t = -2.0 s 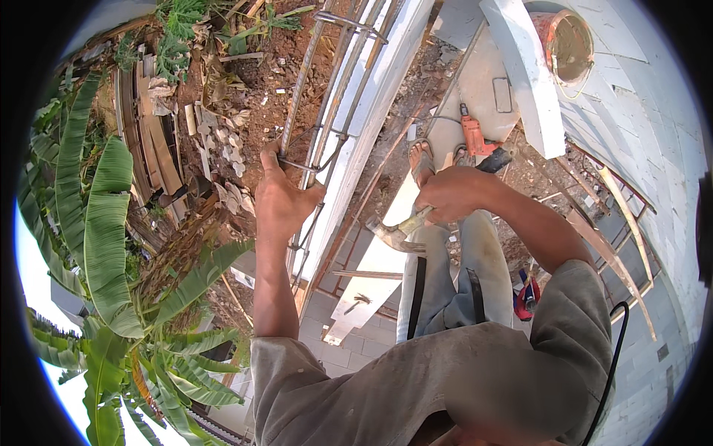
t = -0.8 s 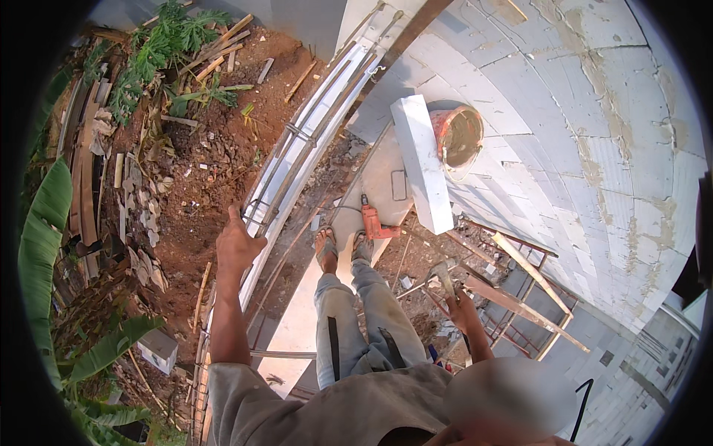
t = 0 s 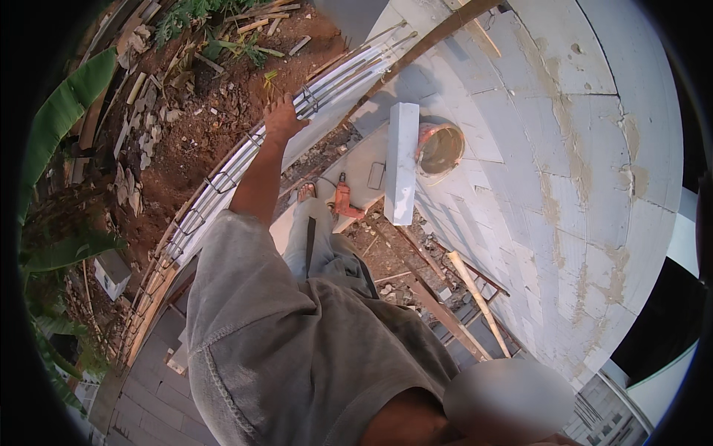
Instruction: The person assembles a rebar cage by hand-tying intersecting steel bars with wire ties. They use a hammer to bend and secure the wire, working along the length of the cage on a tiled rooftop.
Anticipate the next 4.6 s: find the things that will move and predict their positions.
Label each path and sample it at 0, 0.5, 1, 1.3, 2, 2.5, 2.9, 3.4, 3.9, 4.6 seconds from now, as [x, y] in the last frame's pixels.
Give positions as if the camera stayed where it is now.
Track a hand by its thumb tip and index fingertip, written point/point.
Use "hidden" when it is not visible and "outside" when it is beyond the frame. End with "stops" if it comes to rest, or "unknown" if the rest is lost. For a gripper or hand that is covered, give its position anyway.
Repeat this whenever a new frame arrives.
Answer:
claw hammer with yellow and black handle: hidden hidden hidden hidden [451, 230] [485, 201] [468, 198] [440, 96] [257, 80] [265, 73]
left hand: [307, 121]/[288, 94] [311, 120]/[298, 99] [316, 120]/[301, 107] [323, 120]/[308, 105] [316, 123]/[304, 107] [306, 125]/[294, 112] [309, 120]/[286, 99] [236, 171]/[252, 176] [250, 163]/[253, 162] [349, 71]/[351, 73]
right hand: [402, 292]/[406, 295] [425, 264]/[430, 270] [436, 243]/[444, 251] [440, 234]/[450, 241] [456, 218]/[464, 227] [475, 198]/[481, 210] [462, 197]/[469, 206] [427, 99]/[426, 98] [259, 89]/[257, 90] [267, 79]/[266, 69]

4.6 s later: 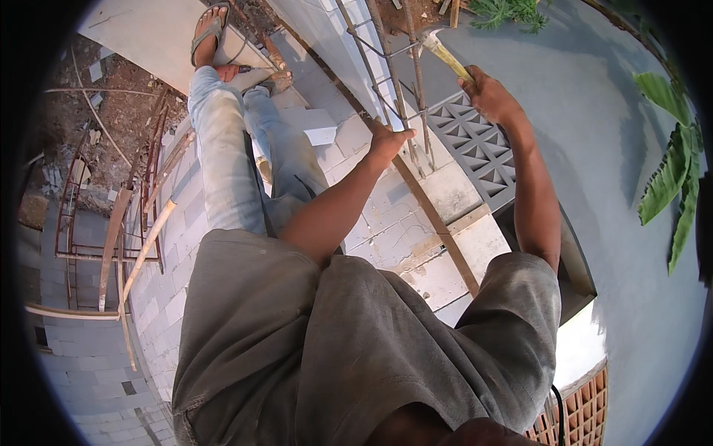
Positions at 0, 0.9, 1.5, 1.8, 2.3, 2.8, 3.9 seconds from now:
claw hammer with yellow and black handle: [466, 76] [476, 79] [499, 63] [495, 76] [457, 63] [469, 58] [397, 162]
left hand: [412, 129]/[403, 119] [428, 139]/[419, 145] [423, 133]/[414, 138] [420, 131]/[412, 136] [422, 133]/[412, 138] [420, 131]/[409, 139] [385, 117]/[366, 118]
right hand: [461, 80]/[466, 74] [473, 83]/[476, 76] [497, 72]/[503, 61] [494, 79]/[496, 79] [455, 70]/[458, 58] [463, 61]/[462, 45] [387, 152]/[385, 161]

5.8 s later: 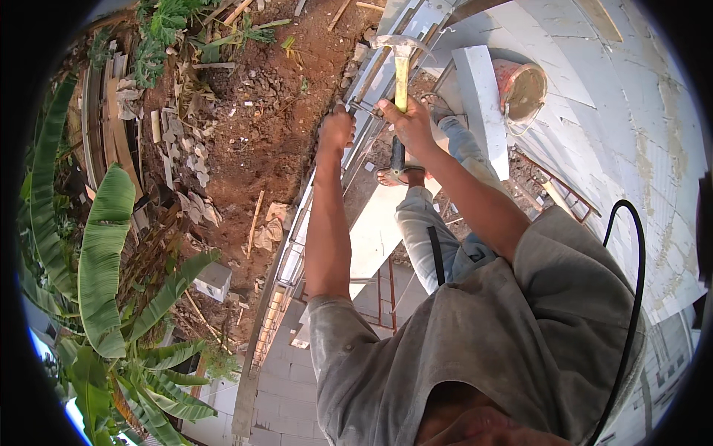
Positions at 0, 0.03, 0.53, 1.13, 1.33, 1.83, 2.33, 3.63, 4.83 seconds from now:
claw hammer with yellow and black handle: [400, 103] [401, 103] [446, 101] [573, 199] [573, 184] [563, 167] hidden [550, 131] hidden
left hand: [336, 97]/[351, 126] [335, 99]/[347, 125] [335, 95]/[343, 121] [389, 116]/[353, 115] [381, 123]/[348, 114] [372, 116]/[344, 104] [369, 102]/[347, 92] [375, 106]/[353, 94] [380, 113]/[355, 91]
right hand: [381, 104]/[383, 111] [381, 104]/[383, 111] [433, 105]/[433, 107] [564, 198]/[569, 203] [568, 189]/[571, 194] [558, 174]/[560, 180] [558, 161]/[562, 165] [550, 140]/[556, 147] [534, 112]/[542, 119]

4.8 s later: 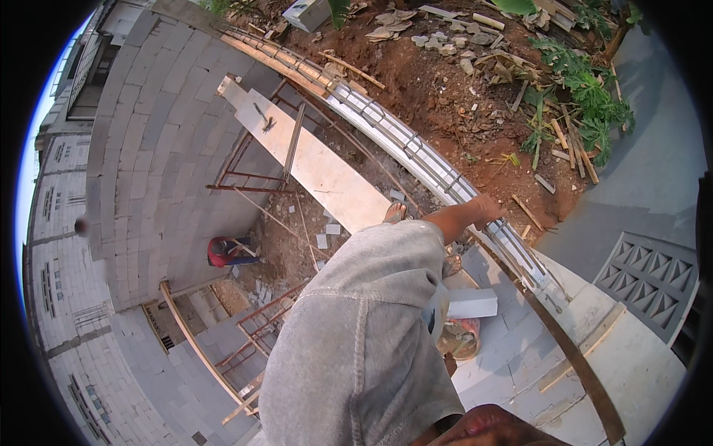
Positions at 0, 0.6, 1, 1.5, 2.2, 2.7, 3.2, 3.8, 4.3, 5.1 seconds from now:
claw hammer with yellow and black handle: hidden hidden [373, 345] [392, 332] [415, 315] [370, 306] [364, 278] [419, 273] stops
left hand: [478, 227]/[497, 214] [479, 224]/[494, 212] [477, 224]/[493, 208] [475, 215]/[499, 193] [361, 237]/[361, 207] [349, 211]/[348, 192] [327, 212]/[334, 185] [333, 212]/[337, 192] [354, 214]/[353, 204] [311, 164]/[307, 168]
right hand: [446, 346]/[440, 352] [439, 340]/[433, 345] [368, 340]/[360, 341] [304, 298]/[298, 300] [402, 309]/[404, 312] [362, 300]/[362, 308] [361, 273]/[366, 282] [390, 261]/[397, 274] [297, 283]/[291, 272] [344, 263]/[346, 259]

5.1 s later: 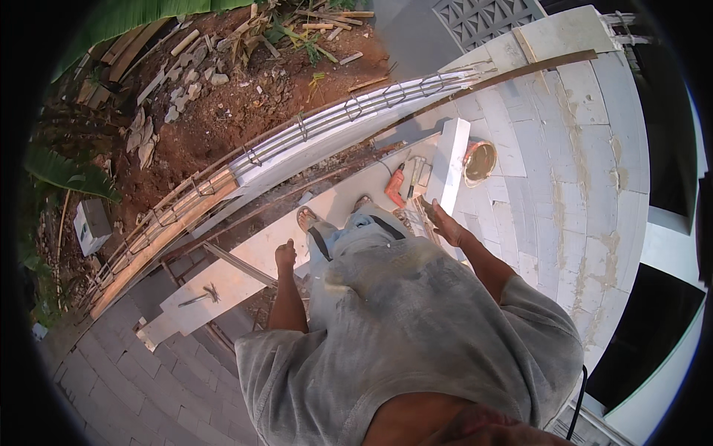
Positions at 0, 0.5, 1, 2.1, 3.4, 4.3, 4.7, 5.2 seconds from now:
short steel rebar rod: hidden hidden hidden [242, 262] [401, 162] [462, 184] [472, 182] [457, 189]
left hand: [292, 240]/[292, 247] [314, 282]/[322, 286] [318, 285]/[327, 289] [266, 285]/[268, 287] [369, 174]/[362, 179] [463, 179]/[458, 189] [462, 157]/[456, 152] [463, 168]/[456, 168]
right hand: [436, 203]/[419, 212] [424, 128]/[411, 149] [338, 171]/[342, 163] [368, 253]/[381, 227] [419, 258]/[415, 263] [472, 204]/[468, 210] [473, 204]/[473, 194] [464, 206]/[461, 205]

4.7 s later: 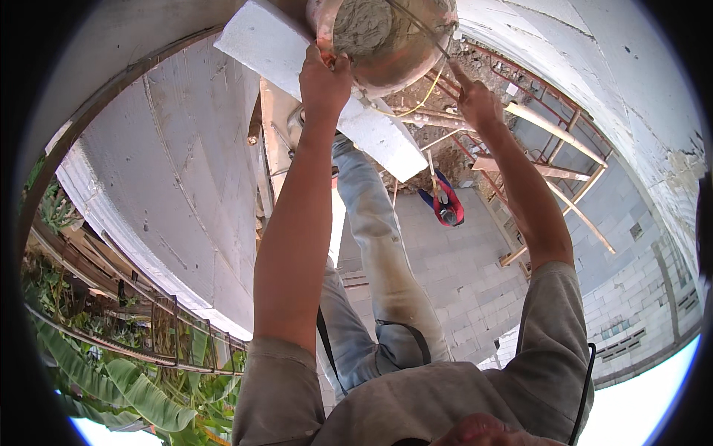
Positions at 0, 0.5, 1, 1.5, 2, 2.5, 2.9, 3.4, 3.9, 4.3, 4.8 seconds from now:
short steel rebar rod: [429, 36] [403, 116] [393, 139] [406, 140] [370, 134] [282, 343] [269, 445] outside outside stops
left hand: [347, 56]/[324, 49] [368, 101]/[357, 109] [398, 133]/[404, 134] [397, 122]/[410, 129] [361, 176]/[372, 184] [278, 377]/[271, 371] [274, 436]/[268, 436] [279, 435]/[274, 439] [289, 440]/[281, 435] stops
right hand: [463, 95]/[451, 68] [434, 170]/[430, 154] [420, 158]/[417, 153] [409, 82]/[413, 78] [419, 108]/[420, 102] [430, 380]/[438, 402] outside outside outside [302, 444]/outside outside

